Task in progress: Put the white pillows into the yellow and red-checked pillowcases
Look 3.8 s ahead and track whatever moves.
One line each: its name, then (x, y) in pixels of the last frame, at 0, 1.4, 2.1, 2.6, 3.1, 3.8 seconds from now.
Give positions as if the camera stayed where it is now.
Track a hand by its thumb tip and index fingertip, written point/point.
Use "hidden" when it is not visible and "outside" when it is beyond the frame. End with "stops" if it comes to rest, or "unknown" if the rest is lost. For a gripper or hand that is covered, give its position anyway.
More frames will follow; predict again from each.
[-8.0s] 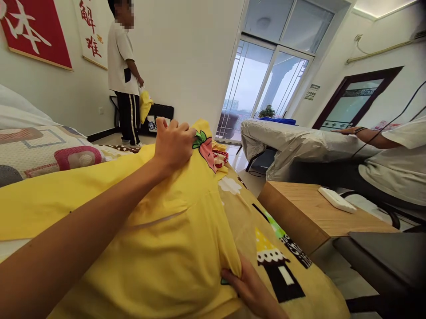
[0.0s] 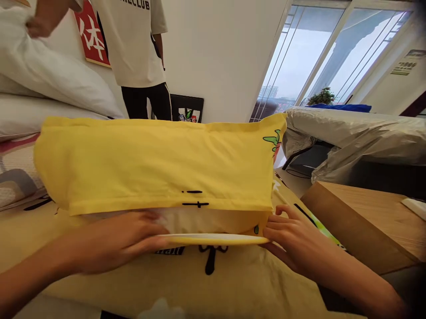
yellow carrot-print pillowcase with white pillow inside: (163, 173) (197, 205) (193, 216) (199, 223) (195, 232) (194, 231)
left hand: (138, 252)/(152, 235) (155, 159)/(140, 172) (155, 167)/(148, 176) (134, 151)/(131, 164) (161, 198)/(161, 192) (141, 185)/(145, 178)
right hand: (263, 237)/(267, 249) (247, 180)/(256, 188) (243, 187)/(246, 186) (258, 185)/(260, 187) (244, 204)/(254, 203) (258, 208)/(261, 205)

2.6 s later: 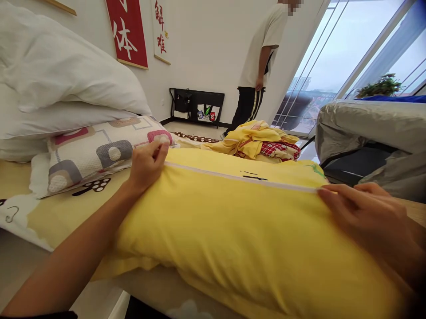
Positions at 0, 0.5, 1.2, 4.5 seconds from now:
yellow carrot-print pillowcase with white pillow inside: (236, 230) (227, 237) (225, 236) (223, 206)
left hand: (169, 148)/(164, 161) (194, 198)/(192, 191) (170, 182)/(173, 175) (140, 207)/(141, 215)
right hand: (309, 194)/(308, 196) (283, 213)/(293, 213) (305, 220)/(305, 216) unknown

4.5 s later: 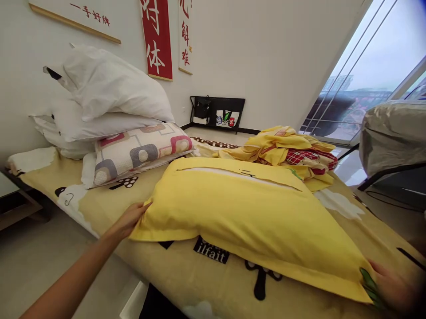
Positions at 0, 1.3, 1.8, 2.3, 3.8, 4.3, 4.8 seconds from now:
yellow carrot-print pillowcase with white pillow inside: (243, 213) (239, 217) (238, 215) (226, 220) (241, 219) (249, 226) (227, 218)
left hand: (164, 203)/(164, 212) (153, 221)/(161, 221) (161, 202)/(164, 208) (148, 216)/(144, 222) (124, 145)/(126, 174) (129, 155)/(129, 182) (140, 178)/(142, 191)

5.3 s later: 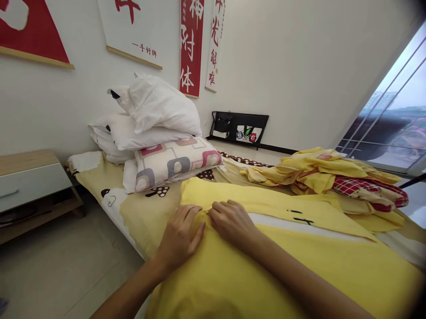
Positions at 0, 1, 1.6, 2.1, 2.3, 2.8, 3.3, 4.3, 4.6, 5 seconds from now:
yellow carrot-print pillowcase with white pillow inside: (266, 250) (276, 247) (277, 252) (280, 252) (284, 253) (278, 250) (277, 253) (290, 238) (272, 233) (276, 226)
left hand: (200, 220)/(203, 209) (205, 213)/(208, 217) (202, 216)/(206, 219) (232, 212)/(237, 217) (233, 208)/(234, 217) (228, 210)/(232, 218) (274, 215)/(279, 219) (280, 171)/(274, 178) (253, 193)/(250, 199) (305, 216)/(306, 219)
right hand: (213, 216)/(213, 220) (218, 210)/(218, 215) (246, 213)/(247, 220) (250, 218)/(249, 227) (253, 216)/(251, 224) (293, 222)/(293, 230) (306, 227)/(306, 236) (343, 209)/(344, 217) (318, 228)/(315, 234) (324, 229)/(317, 233)

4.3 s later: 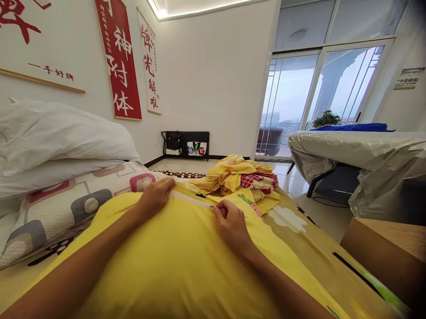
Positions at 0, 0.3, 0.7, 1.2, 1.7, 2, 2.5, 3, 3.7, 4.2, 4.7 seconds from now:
yellow carrot-print pillowcase with white pillow inside: (180, 253) (179, 250) (180, 242) (179, 236) (179, 236) (180, 235) (178, 237) (176, 238) (178, 235) (180, 235) (184, 237)
left hand: (174, 187)/(172, 194) (167, 213)/(166, 219) (204, 221)/(206, 224) (203, 218)/(203, 225) (213, 221)/(215, 224) (235, 219)/(234, 223) (236, 218)/(232, 225) (236, 219)/(232, 226) (238, 219)/(236, 224) (238, 218)/(234, 225) (221, 227)/(223, 229)
right hand: (217, 207)/(219, 214) (211, 229)/(210, 236) (214, 228)/(212, 234) (228, 228)/(229, 235) (248, 227)/(247, 233) (246, 227)/(246, 233) (242, 227)/(245, 235) (250, 228)/(251, 234) (251, 224)/(251, 230) (246, 222)/(246, 229) (244, 223)/(239, 222)

